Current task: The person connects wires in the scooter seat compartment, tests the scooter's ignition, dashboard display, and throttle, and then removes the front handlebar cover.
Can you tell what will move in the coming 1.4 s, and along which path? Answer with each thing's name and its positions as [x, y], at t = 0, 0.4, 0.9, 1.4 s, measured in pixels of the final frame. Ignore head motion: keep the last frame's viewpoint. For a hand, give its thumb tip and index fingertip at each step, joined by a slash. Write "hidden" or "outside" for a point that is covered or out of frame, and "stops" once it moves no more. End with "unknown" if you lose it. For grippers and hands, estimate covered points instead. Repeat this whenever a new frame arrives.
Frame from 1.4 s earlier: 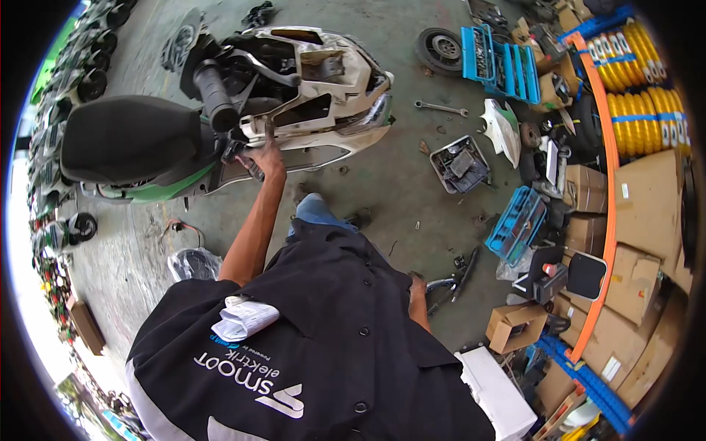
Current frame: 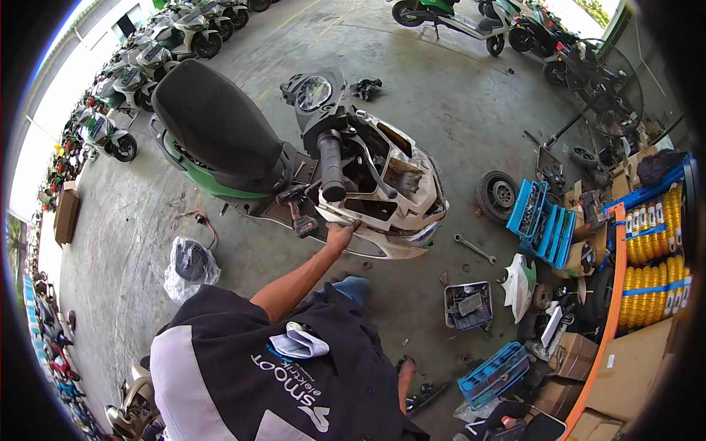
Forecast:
left hand: [361, 223]/[351, 224] [394, 243]/[386, 249] [491, 229]/[489, 230] [472, 205]/[468, 202]
right hand: [407, 356]/[404, 356] [408, 347]/[406, 347] [477, 339]/[475, 340] [516, 286]/[514, 292]

